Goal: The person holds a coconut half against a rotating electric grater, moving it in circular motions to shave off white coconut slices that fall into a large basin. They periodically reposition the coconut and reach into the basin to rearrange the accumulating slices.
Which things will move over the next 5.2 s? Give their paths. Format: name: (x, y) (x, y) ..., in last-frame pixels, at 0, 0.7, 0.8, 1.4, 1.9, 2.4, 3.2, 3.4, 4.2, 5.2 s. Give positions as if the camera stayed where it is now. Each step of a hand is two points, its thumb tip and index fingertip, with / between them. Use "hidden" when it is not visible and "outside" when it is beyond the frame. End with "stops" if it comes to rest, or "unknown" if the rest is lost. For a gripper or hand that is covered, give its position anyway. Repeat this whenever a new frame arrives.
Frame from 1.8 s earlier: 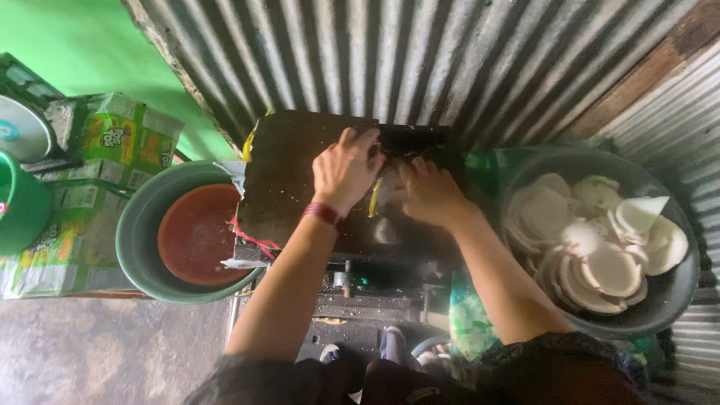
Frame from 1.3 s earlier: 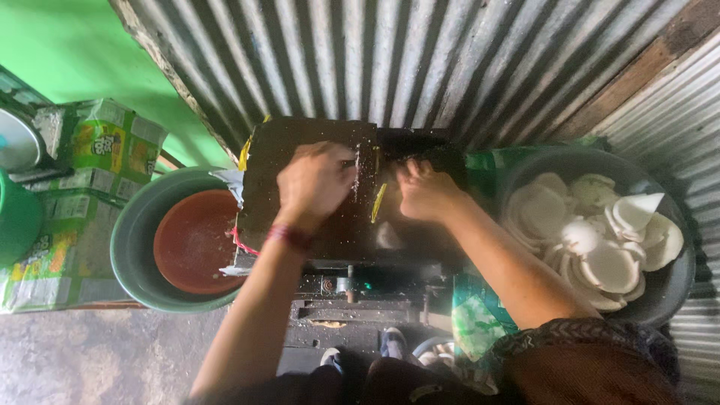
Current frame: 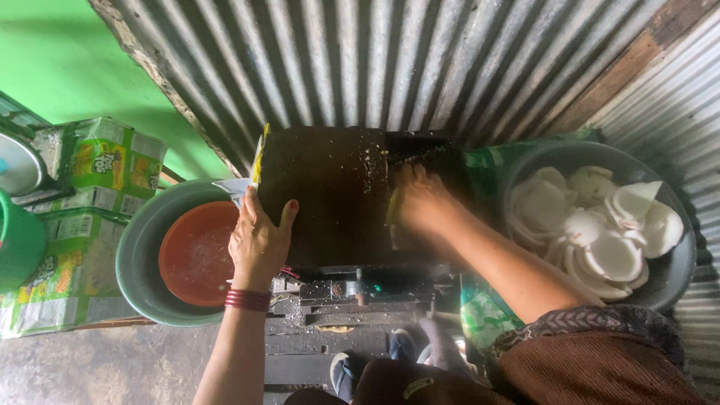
right hand: (400, 207)/(405, 192) (403, 209)/(406, 191) (401, 204)/(410, 196) (405, 220)/(409, 187) (419, 195)/(407, 168) (431, 204)/(428, 200) (423, 205)/(431, 201) (431, 213)/(431, 209) (424, 211)/(427, 211) (398, 213)/(405, 214)

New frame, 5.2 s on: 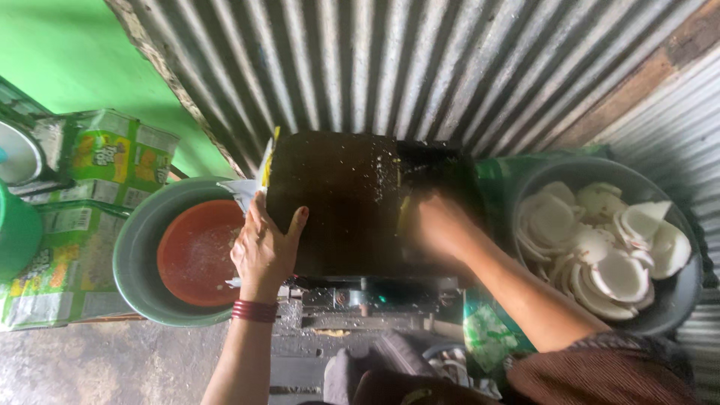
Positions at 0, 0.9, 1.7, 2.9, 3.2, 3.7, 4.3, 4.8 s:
right hand: (407, 223)/(413, 224) (413, 225)/(416, 220) (427, 202)/(424, 204) (419, 215)/(417, 212) (418, 214)/(415, 210) (415, 215)/(412, 215) (411, 210)/(406, 209) (574, 193)/(572, 188)

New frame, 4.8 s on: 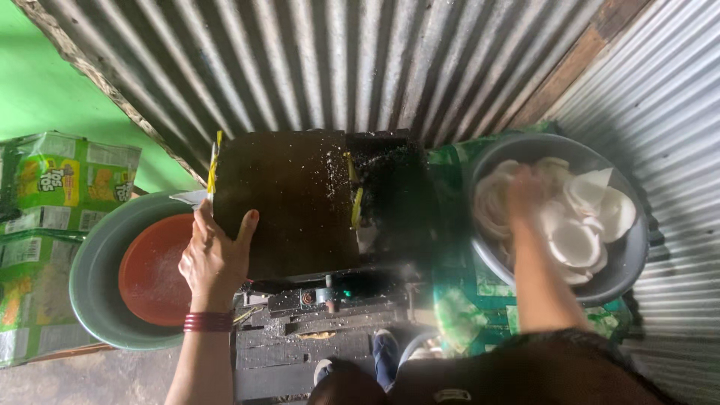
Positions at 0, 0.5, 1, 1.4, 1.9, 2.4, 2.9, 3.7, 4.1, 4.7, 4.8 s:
curved white coconut piece: (506, 189) (487, 168) (374, 179) (372, 175) (371, 178) (381, 178) (374, 187) (372, 189) (371, 191) hidden hidden
right hand: (526, 168)/(524, 163) (500, 170)/(499, 156) (388, 175)/(379, 172) (384, 168)/(382, 167) (381, 174)/(379, 172) (402, 174)/(388, 156) (389, 181)/(392, 182) (369, 178)/(373, 174) (369, 180)/(374, 179) stops

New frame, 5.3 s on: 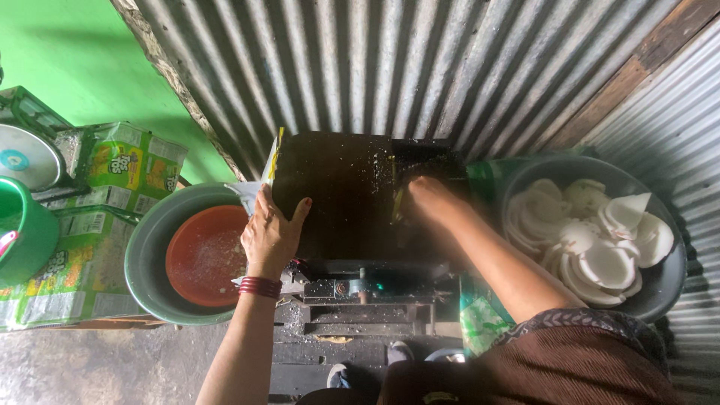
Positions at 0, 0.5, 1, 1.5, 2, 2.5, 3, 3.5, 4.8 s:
white coconut chunk: (539, 211) (539, 211) (539, 211) (539, 211) (539, 211) (539, 211) (539, 211) (535, 203) (411, 185)
right hand: (405, 185)/(401, 201) (402, 183)/(405, 199) (403, 196)/(401, 202) (414, 198)/(412, 199) (405, 207)/(414, 202) (409, 183)/(407, 177) (554, 202)/(553, 198) (521, 201)/(522, 195) (433, 185)/(419, 174)

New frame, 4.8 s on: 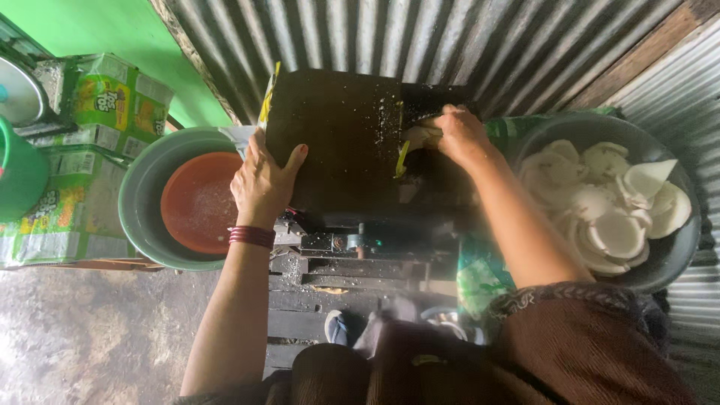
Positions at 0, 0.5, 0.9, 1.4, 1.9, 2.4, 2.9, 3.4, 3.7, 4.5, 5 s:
rounded white coconut piece: (589, 201) (589, 201) (589, 201) (589, 201) (589, 201) (589, 201) (589, 201) (589, 201) (589, 201) (602, 200) (559, 147)
left hand: (306, 148)/(258, 131) (304, 149)/(257, 131) (305, 149)/(258, 132) (304, 149)/(256, 130) (305, 150)/(258, 130) (306, 148)/(258, 130) (305, 147)/(257, 129) (304, 149)/(257, 131) (304, 148)/(257, 130) (302, 154)/(257, 134) (305, 158)/(270, 118)
right hand: (444, 140)/(430, 127) (437, 139)/(437, 136) (430, 146)/(427, 143) (424, 149)/(421, 144) (433, 146)/(433, 151) (425, 146)/(420, 142) (424, 148)/(418, 139) (425, 152)/(424, 158) (421, 155)/(421, 158) (568, 172)/(585, 172) (551, 170)/(575, 153)

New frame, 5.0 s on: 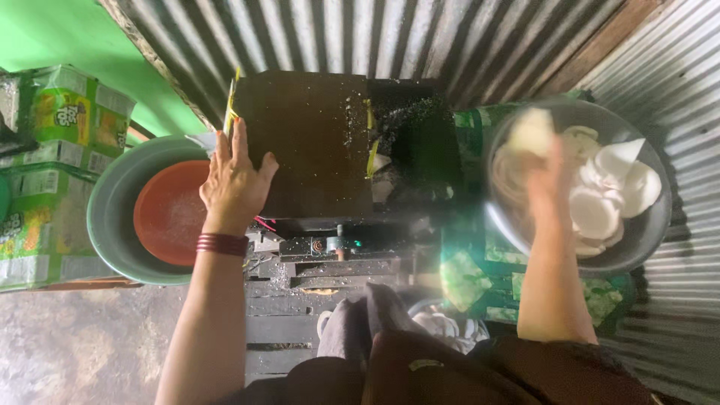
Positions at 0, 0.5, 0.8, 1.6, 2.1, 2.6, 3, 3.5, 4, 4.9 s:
rounded white coconut piece: (531, 132) (385, 143) (383, 147) (387, 148) (384, 154) hidden hidden hidden hidden hidden
small white coconut piece: hidden (587, 177) (587, 177) (587, 177) (587, 177) (587, 177) (587, 177) (587, 177) (570, 175) (386, 133)
left hand: (275, 160)/(234, 121) (270, 157)/(230, 119) (271, 157)/(230, 119) (274, 153)/(231, 117) (275, 153)/(231, 116) (276, 153)/(232, 117) (273, 158)/(232, 123) (270, 160)/(232, 133) (275, 152)/(254, 127) (397, 404)/(386, 387)
right hand: (525, 155)/(547, 137) (413, 140)/(405, 136) (401, 135)/(400, 135) (406, 144)/(405, 142) (396, 153)/(397, 149) (388, 153)/(381, 146) (383, 157)/(381, 156) (421, 150)/(417, 137) (533, 177)/(554, 173) (410, 142)/(407, 133)

